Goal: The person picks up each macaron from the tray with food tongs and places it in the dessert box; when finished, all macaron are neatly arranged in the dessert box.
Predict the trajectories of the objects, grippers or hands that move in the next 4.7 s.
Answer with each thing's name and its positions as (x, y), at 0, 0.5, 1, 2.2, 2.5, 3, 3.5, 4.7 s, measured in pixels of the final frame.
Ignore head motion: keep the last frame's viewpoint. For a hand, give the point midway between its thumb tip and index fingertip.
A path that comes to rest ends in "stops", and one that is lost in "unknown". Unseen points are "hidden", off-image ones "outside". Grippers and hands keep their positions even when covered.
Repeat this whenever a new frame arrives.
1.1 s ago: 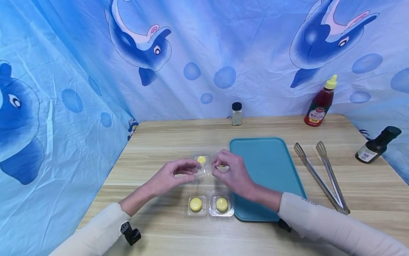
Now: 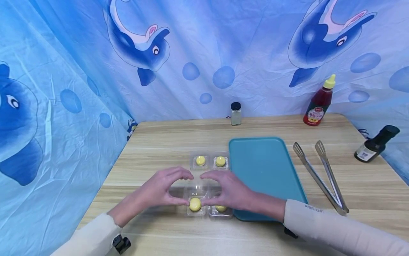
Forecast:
clear plastic dessert box lid: (196, 192) (196, 200) stops
left hand: (187, 193) (186, 203) (186, 207) (185, 209) (186, 209) (186, 208) (185, 206) (190, 205)
right hand: (197, 193) (196, 203) (196, 208) (194, 209) (195, 209) (196, 209) (201, 203) (213, 204)

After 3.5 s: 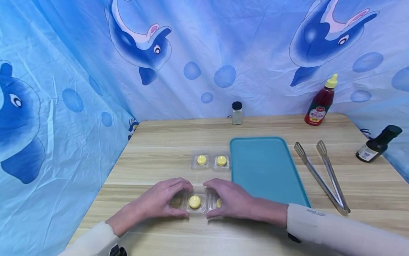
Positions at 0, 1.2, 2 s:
left hand: (186, 205) (191, 204) (189, 177)
right hand: (202, 202) (213, 203) (226, 169)

